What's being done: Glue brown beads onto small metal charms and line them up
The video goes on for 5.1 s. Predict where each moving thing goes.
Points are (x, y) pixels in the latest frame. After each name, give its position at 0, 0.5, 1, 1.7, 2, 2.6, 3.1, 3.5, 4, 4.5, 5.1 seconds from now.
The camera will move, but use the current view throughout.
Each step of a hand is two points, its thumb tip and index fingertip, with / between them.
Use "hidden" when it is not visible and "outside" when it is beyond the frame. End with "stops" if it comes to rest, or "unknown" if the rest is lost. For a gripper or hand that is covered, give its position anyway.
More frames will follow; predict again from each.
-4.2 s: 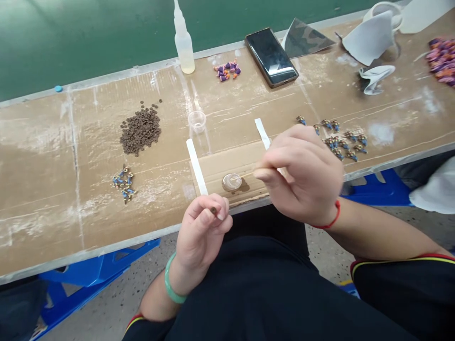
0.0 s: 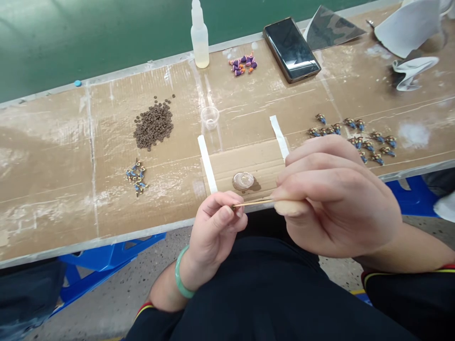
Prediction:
thin wooden toothpick: (257, 202) (260, 207) (298, 170) (218, 110) hidden hidden hidden hidden hidden hidden hidden
small brown bead: (232, 207) (233, 207) (224, 207) (219, 209) (222, 213) (157, 228) (151, 255) (164, 270) (190, 279) (209, 285) (220, 270)
gold and blue metal charm: hidden hidden hidden hidden hidden (215, 202) (202, 224) (178, 265) (199, 275) (216, 284) (227, 269)
left hand: (233, 209)/(236, 214) (233, 207)/(236, 209) (227, 206)/(230, 209) (218, 208)/(221, 211) (223, 213)/(225, 214) (149, 231)/(155, 225) (145, 262)/(161, 250) (155, 276)/(165, 265) (183, 285)/(190, 277) (209, 292)/(215, 282) (209, 280)/(217, 272)
right hand: (267, 202)/(261, 201) (267, 214)/(264, 209) (302, 165)/(305, 178) (219, 95)/(221, 106) (225, 88)/(224, 102) (219, 199)/(228, 209) (214, 200)/(215, 211) (168, 279)/(192, 256) (203, 283)/(210, 300) (222, 287)/(231, 316) (239, 273)/(239, 316)

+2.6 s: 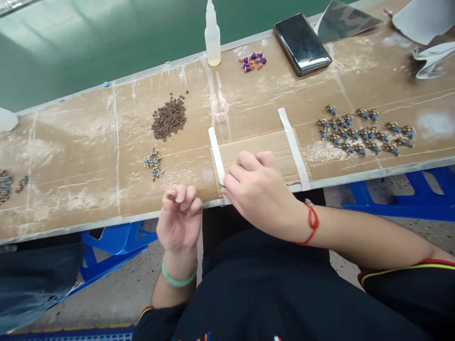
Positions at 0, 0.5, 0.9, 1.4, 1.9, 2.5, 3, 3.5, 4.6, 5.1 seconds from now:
small brown bead: (173, 198) (168, 217) (179, 227) (201, 231) (217, 235) (227, 225) (230, 225) (236, 224) (253, 229) (263, 232)
gold and blue metal charm: (223, 187) (211, 199) (192, 220) (209, 228) (223, 235) (232, 225) (235, 224) (242, 222) (261, 228) (269, 232)
left hand: (167, 199)/(171, 197) (165, 219)/(176, 216) (173, 229)/(180, 224) (195, 235)/(201, 230) (217, 240)/(222, 234) (216, 238)/(224, 226) (224, 247)/(228, 232) (231, 250)/(233, 230) (241, 261)/(258, 216) (250, 265)/(273, 228)
right hand: (227, 184)/(235, 194) (222, 185)/(222, 195) (184, 226)/(203, 217) (212, 236)/(218, 247) (228, 238)/(235, 258) (242, 229)/(242, 257) (245, 230)/(246, 261) (255, 229)/(251, 262) (265, 247)/(265, 259) (272, 249)/(266, 259)

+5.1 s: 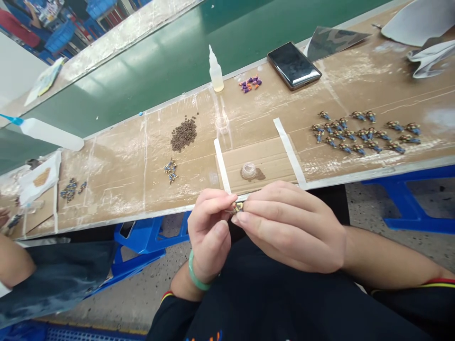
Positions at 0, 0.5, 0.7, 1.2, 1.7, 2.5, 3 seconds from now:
small brown bead: (235, 206) (239, 208) (240, 208) (252, 192) (261, 179) (273, 178) (293, 160)
gold and blue metal charm: (240, 206) (244, 208) (245, 208) (258, 193) (265, 179) (279, 179) (301, 161)
left hand: (224, 227)/(238, 200) (232, 231)/(239, 202) (235, 232)/(240, 202) (239, 225)/(248, 178) (255, 206)/(263, 172) (266, 217)/(265, 160) (272, 219)/(279, 160)
right hand: (244, 220)/(237, 224) (245, 220)/(245, 233) (246, 220)/(245, 233) (262, 208)/(259, 210) (270, 196)/(262, 194) (283, 199)/(280, 206) (301, 167)/(315, 172)

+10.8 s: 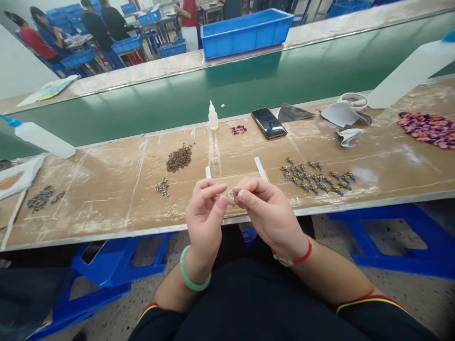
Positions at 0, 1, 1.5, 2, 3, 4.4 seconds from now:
thin wooden toothpick: hidden hidden hidden hidden (219, 154) (231, 187)
small brown bead: hidden hidden hidden (213, 203) (188, 188) (202, 196)
left hand: (226, 199)/(225, 191) (224, 210)/(223, 211) (225, 220)/(224, 218) (212, 205)/(213, 207) (185, 189)/(189, 188) (201, 196)/(204, 197)
right hand: (236, 194)/(239, 201) (220, 206)/(234, 197) (220, 214)/(225, 190) (212, 198)/(216, 188) (218, 151)/(222, 149) (232, 183)/(238, 189)

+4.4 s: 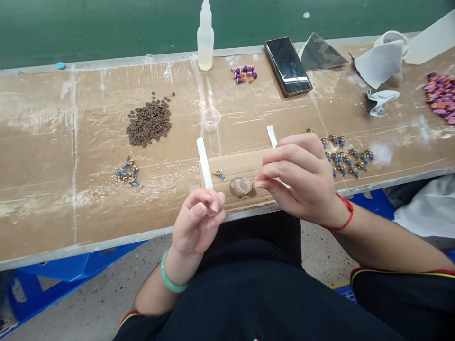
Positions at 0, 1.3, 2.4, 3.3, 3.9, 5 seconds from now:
thin wooden toothpick: (252, 183) (268, 213) (264, 203) (233, 134) (224, 112) hidden
small brown bead: (207, 205) (231, 214) (229, 208) (226, 209) (205, 212) (185, 240)
gold and blue metal charm: (220, 174) (220, 174) (220, 174) (220, 174) (220, 174) (197, 256)
left hand: (206, 206)/(209, 205) (231, 217)/(231, 211) (233, 211)/(230, 206) (231, 213)/(228, 209) (208, 216)/(209, 211) (180, 247)/(183, 237)
right hand: (257, 179)/(261, 185) (294, 211)/(284, 205) (286, 200)/(277, 199) unknown

